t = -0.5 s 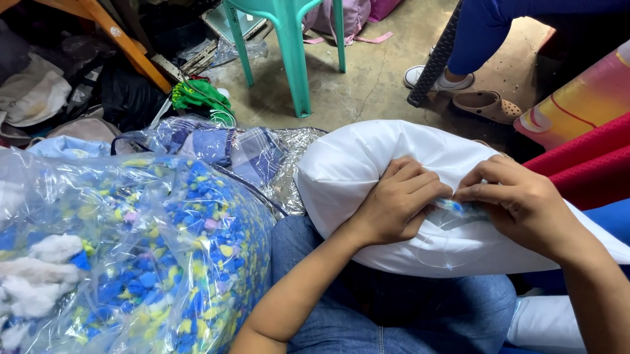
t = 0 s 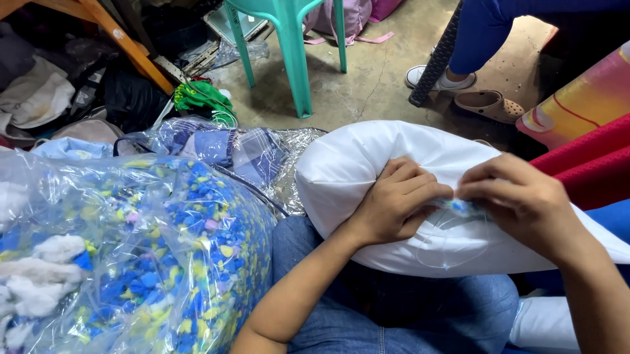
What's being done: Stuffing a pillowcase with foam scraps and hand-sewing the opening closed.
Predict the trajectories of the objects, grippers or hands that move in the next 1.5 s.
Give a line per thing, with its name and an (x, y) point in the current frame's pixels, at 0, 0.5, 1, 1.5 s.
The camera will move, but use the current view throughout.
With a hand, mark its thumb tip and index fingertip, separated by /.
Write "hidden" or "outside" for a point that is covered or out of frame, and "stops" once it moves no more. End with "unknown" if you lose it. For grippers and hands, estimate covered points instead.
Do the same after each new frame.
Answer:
sewing needle with white thread: (456, 197) (483, 215) (517, 121) (454, 194)
left hand: (433, 205)/(449, 195) (431, 208)/(472, 204) (437, 202)/(476, 165) (437, 197)/(444, 175)
right hand: (474, 204)/(463, 196) (529, 238)/(508, 185) (523, 142)/(541, 112) (460, 219)/(446, 209)

